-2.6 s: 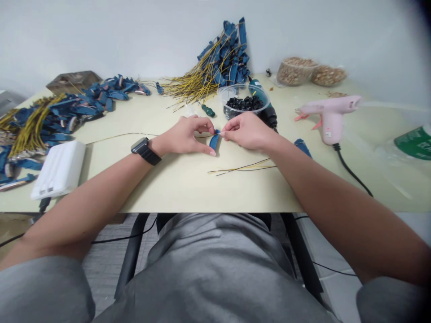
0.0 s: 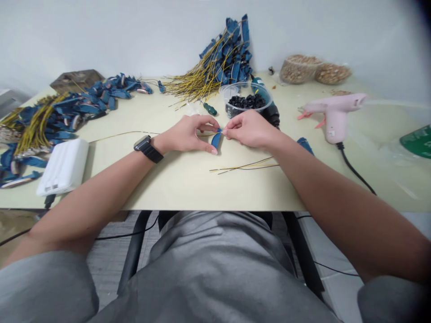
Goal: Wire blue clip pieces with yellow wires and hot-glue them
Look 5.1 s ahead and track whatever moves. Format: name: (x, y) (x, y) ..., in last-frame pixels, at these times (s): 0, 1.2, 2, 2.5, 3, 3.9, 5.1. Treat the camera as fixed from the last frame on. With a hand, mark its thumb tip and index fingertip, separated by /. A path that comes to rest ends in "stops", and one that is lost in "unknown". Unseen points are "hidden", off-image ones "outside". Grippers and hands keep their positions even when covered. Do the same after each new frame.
thin yellow wire: (203, 135) (203, 135) (203, 134) (202, 133) (174, 136) (174, 136) (205, 134)
thin yellow wire: (116, 135) (116, 135) (116, 135) (116, 135) (116, 135) (115, 134) (207, 140)
left hand: (218, 156)/(219, 133) (219, 157)/(219, 133) (219, 158)/(219, 131) (218, 156)/(217, 128) (211, 105)/(208, 120) (153, 122)/(151, 115) (200, 146)/(196, 146)
right hand: (226, 135)/(224, 138) (224, 134)/(225, 138) (226, 137)/(228, 139) (229, 135)/(229, 138) (228, 134)/(227, 138) (226, 135)/(225, 139) (215, 141)/(218, 146)

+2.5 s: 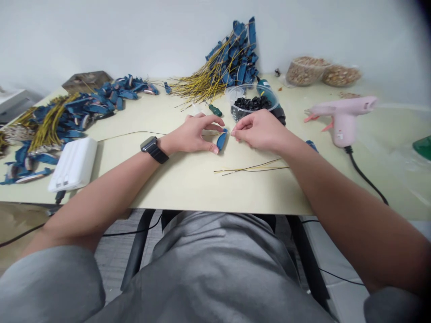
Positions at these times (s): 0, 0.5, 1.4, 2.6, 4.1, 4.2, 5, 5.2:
thin yellow wire: (208, 135) (181, 137) (181, 137) (211, 136) hidden hidden (157, 133) (157, 134)
thin yellow wire: (123, 134) (123, 134) (123, 133) (212, 141) (215, 140) (215, 140) hidden hidden
left hand: (223, 158)/(222, 129) (217, 107)/(214, 121) (159, 123)/(157, 116) (205, 147)/(201, 147) (218, 141)/(218, 147) (219, 141)/(218, 147) (218, 148)/(222, 146) (220, 149)/(222, 146)
right hand: (234, 137)/(234, 140) (233, 135)/(232, 139) (231, 137)/(230, 140) (220, 142)/(223, 147) (226, 145)/(226, 148) (226, 146)/(226, 149) (220, 151)/(226, 153) (223, 150)/(227, 153)

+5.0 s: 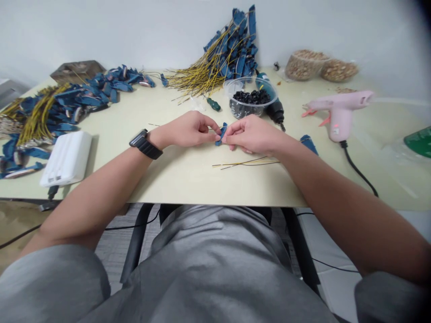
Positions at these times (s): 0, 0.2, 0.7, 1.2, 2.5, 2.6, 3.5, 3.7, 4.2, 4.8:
right hand: (218, 145)/(224, 147) (221, 145)/(225, 147) (227, 143)/(227, 148) (224, 145)/(227, 147) (224, 145)/(227, 148) (224, 146)/(227, 147) (224, 148)/(229, 148) (221, 143)/(228, 146) (219, 145)/(229, 148) (217, 144)/(227, 146)

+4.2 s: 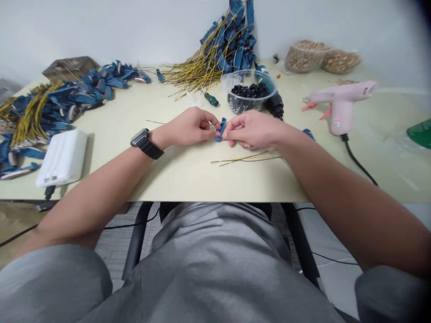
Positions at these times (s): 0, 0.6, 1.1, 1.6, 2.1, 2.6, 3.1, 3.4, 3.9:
right hand: (218, 141)/(228, 144) (215, 140)/(226, 142) (217, 141)/(226, 146) (218, 139)/(223, 142) (225, 135)/(224, 139) (223, 137)/(223, 139) (227, 137)/(223, 141) (227, 139)/(225, 145) (230, 132)/(227, 137)

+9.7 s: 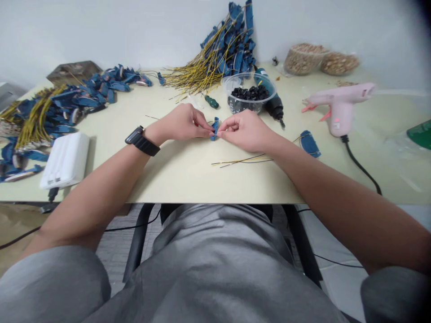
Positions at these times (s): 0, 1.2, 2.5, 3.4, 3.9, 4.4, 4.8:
thin yellow wire: (154, 118) (154, 118) (154, 118) (159, 115) (168, 119) stops
left hand: (213, 137)/(212, 134) (212, 135)/(209, 135) (212, 138)/(210, 134) (219, 140)/(214, 135) (222, 153)/(224, 119) (221, 153)/(223, 127) (220, 152)/(223, 127)
right hand: (220, 134)/(218, 139) (213, 136)/(218, 139) (216, 136)/(216, 139) (231, 124)/(227, 126) (228, 126)/(224, 127) stops

